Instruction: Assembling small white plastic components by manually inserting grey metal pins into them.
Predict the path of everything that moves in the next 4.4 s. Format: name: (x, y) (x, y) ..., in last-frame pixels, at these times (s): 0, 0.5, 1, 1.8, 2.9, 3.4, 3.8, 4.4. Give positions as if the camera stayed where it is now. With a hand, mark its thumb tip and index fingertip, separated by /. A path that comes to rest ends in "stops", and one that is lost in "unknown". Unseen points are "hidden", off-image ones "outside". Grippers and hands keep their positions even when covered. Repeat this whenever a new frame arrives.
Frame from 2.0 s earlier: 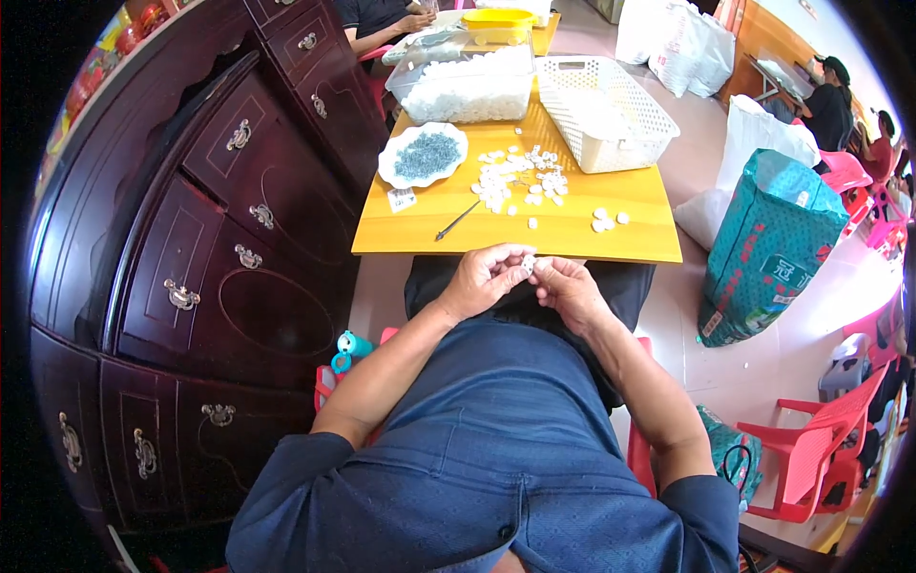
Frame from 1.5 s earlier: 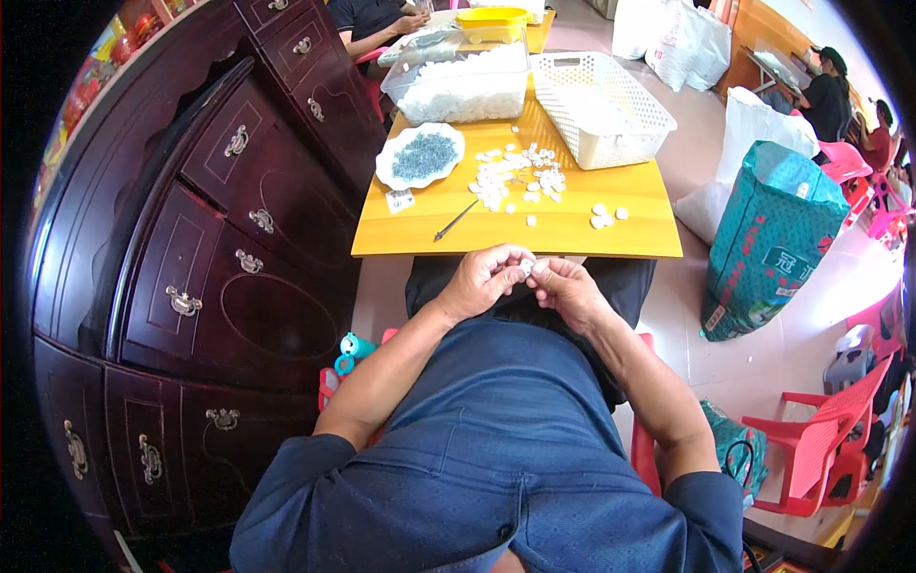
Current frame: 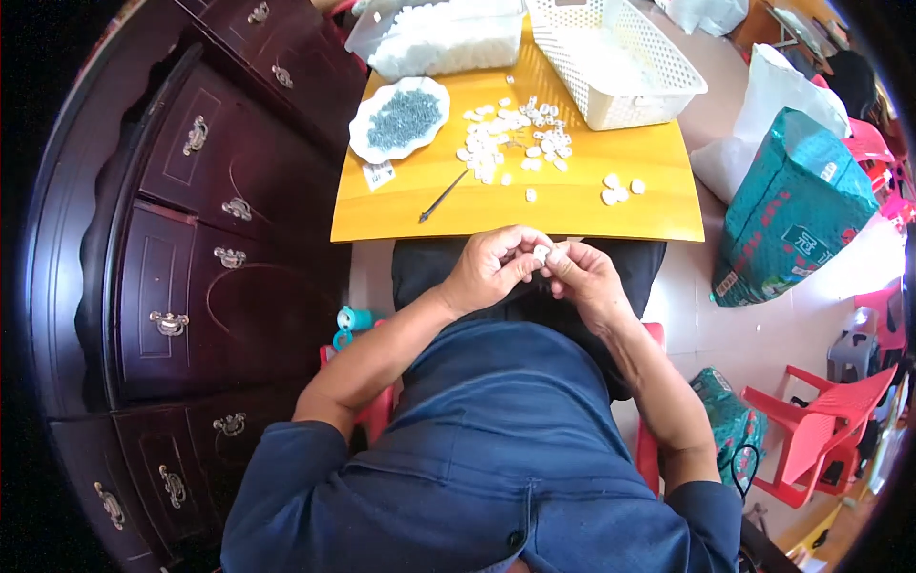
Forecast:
white plastic assembled buckle: (541, 254) (571, 244) (605, 204) hidden hidden hidden hidden hidden
left hand: (541, 260)/(550, 250) (516, 172)/(521, 159) (537, 176)/(538, 166) (541, 158)/(535, 156) (485, 179)/(488, 171) (492, 184)/(497, 177) (502, 183)/(509, 173) (492, 185)/(498, 175)
right hand: (549, 254)/(541, 261) (583, 249)/(587, 250) (617, 209)/(620, 207) (563, 164)/(564, 156) (556, 164)/(554, 151) (558, 144)/(559, 143) (564, 141)/(558, 149) (558, 157)/(558, 151)

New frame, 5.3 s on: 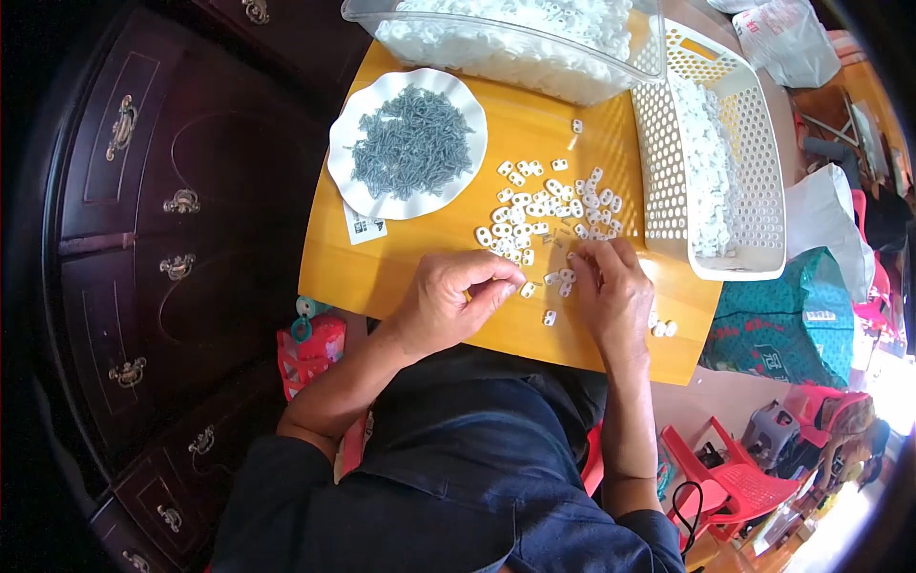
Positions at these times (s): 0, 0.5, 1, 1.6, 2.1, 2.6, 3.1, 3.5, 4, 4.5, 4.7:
small white two-hole plastic insert: (574, 256) (566, 291) (555, 317) (564, 310) (557, 313) (554, 314) (557, 313) (597, 304) stops
grey metal pin: hidden hidden hidden hidden (552, 312) (554, 315) (560, 315) (591, 300) stops
left hand: (509, 284)/(515, 278) (528, 291)/(532, 288) (550, 311)/(548, 309) (550, 311)/(556, 303) (542, 310)/(553, 288) (546, 311)/(557, 293) (553, 308)/(567, 288) (570, 258)/(592, 250) (569, 255)/(585, 250) (575, 257)/(581, 246) (581, 257)/(584, 249)
right hand: (583, 259)/(586, 255) (572, 294)/(573, 285) (550, 323)/(555, 309) (569, 312)/(566, 302) (563, 316)/(562, 306) (558, 317)/(560, 312) (562, 316)/(563, 311) (600, 306)/(601, 299) stops

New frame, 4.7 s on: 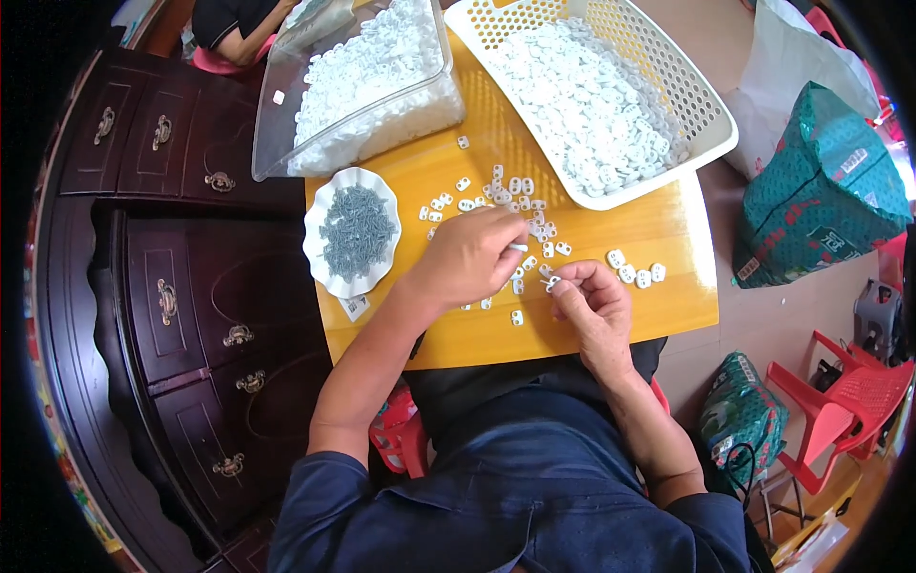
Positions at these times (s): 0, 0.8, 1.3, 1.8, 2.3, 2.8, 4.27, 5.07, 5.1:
white oval plastic cap: (520, 248) (520, 278) (527, 284) (534, 289) (545, 286) (543, 292) (544, 293) (595, 268) (595, 269)
left hand: (521, 251)/(517, 243) (520, 284)/(524, 272) (525, 294)/(529, 270) (527, 298)/(538, 276) (551, 302)/(559, 262) (546, 302)/(551, 270) (545, 300)/(545, 274) (500, 297)/(494, 297) (501, 298)/(495, 299)
right hand: (560, 284)/(559, 277) (555, 290)/(555, 281) (552, 292)/(552, 283) (549, 293)/(545, 286) (556, 287)/(548, 283) (561, 283)/(543, 296) (558, 284)/(544, 295) (610, 264)/(613, 264) (610, 265)/(614, 265)

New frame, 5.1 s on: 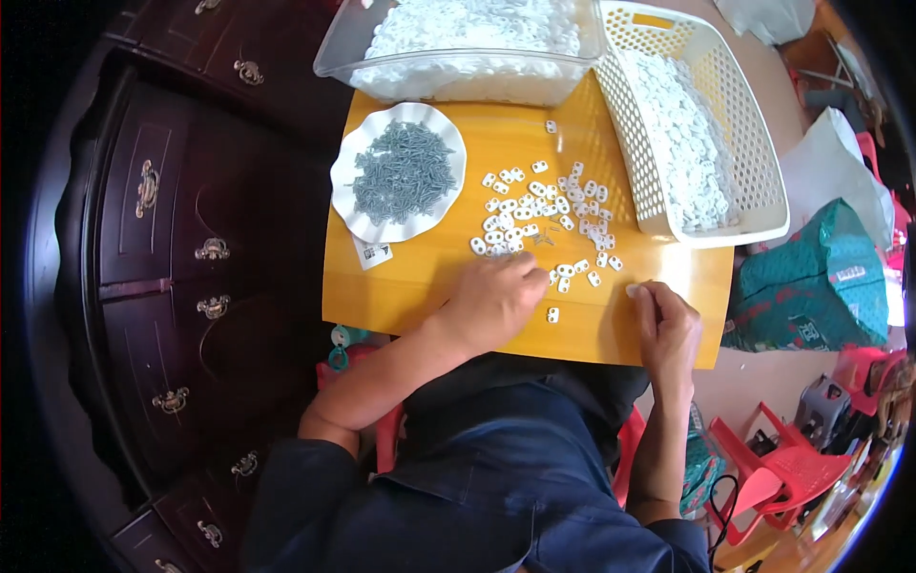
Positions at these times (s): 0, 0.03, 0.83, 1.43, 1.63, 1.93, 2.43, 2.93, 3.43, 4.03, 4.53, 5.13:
small white two-hole plastic insert: hidden hidden hidden hidden (566, 242) (573, 311) (579, 318) stops
left hand: (534, 290)/(528, 289) (534, 291)/(529, 291) (510, 307)/(508, 301) (509, 308)/(509, 300) (512, 307)/(513, 299) (534, 320)/(539, 315) (554, 320)/(562, 315) (557, 311)/(567, 284) (561, 310)/(572, 282) (563, 309)/(570, 281) (562, 311)/(568, 278) (556, 307)/(563, 271)
right hand: (646, 290)/(646, 291) (645, 291)/(646, 291) (566, 215)/(568, 205) (560, 217)/(567, 212) (569, 247)/(580, 252) (578, 309)/(584, 312) (580, 322)/(580, 312) (587, 316)/(584, 309) (579, 317)/(581, 306) (577, 319)/(583, 307) (577, 318)/(586, 308) (582, 317)/(593, 312)

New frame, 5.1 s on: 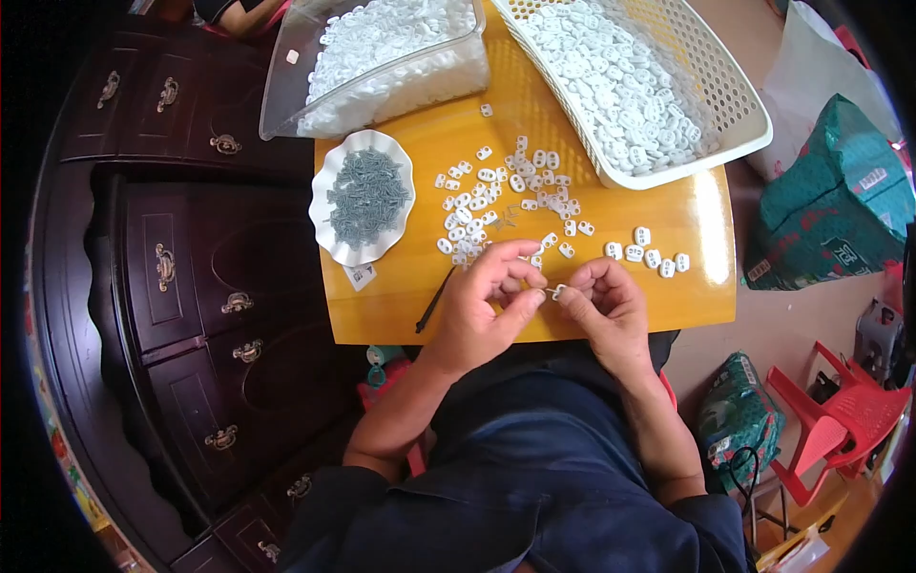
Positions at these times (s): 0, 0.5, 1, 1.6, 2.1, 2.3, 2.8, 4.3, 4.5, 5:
white oval plastic cap: hidden hidden (473, 232) (528, 273) (541, 282) (539, 282) (520, 282) (541, 284) (542, 285) (547, 293)
left hand: (532, 287)/(528, 249) (467, 233)/(471, 219) (474, 239)/(470, 229) (525, 285)/(526, 260) (541, 296)/(540, 270) (539, 294)/(540, 270) (526, 289)/(532, 274) (539, 299)/(541, 269) (541, 301)/(544, 270) (544, 308)/(551, 282)

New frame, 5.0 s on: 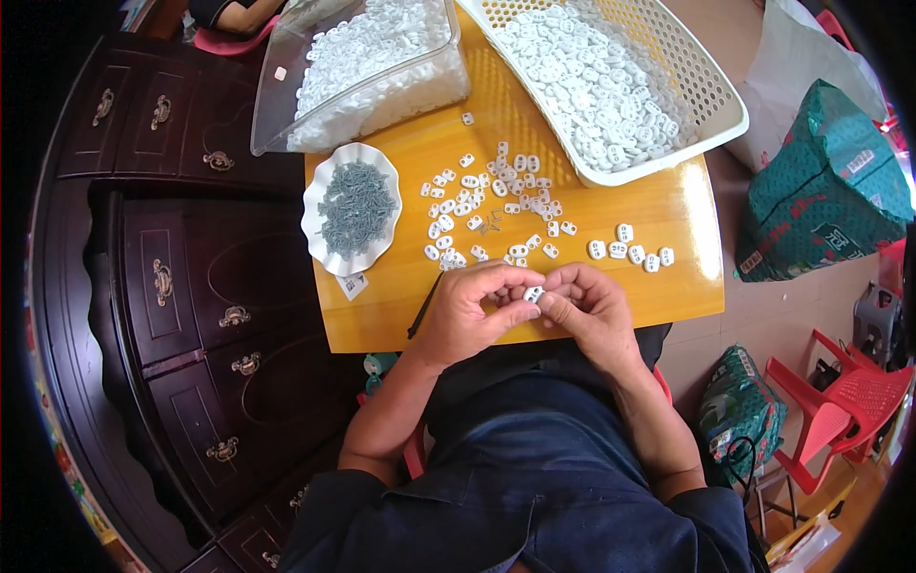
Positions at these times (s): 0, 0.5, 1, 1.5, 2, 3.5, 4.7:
white oval plastic cap: (534, 294) (540, 292) (538, 296) (538, 299) (542, 297) (654, 264) (630, 259)
left hand: (532, 308)/(537, 283) (545, 310)/(548, 273) (539, 307)/(545, 277) (541, 307)/(546, 278) (541, 304)/(547, 277) (449, 221)/(439, 221) (486, 337)/(493, 330)
right hand: (546, 296)/(546, 286) (548, 290)/(540, 291) (557, 283)/(539, 302) (555, 288)/(539, 306) (555, 289)/(540, 302) (663, 247)/(666, 249) (534, 268)/(548, 260)

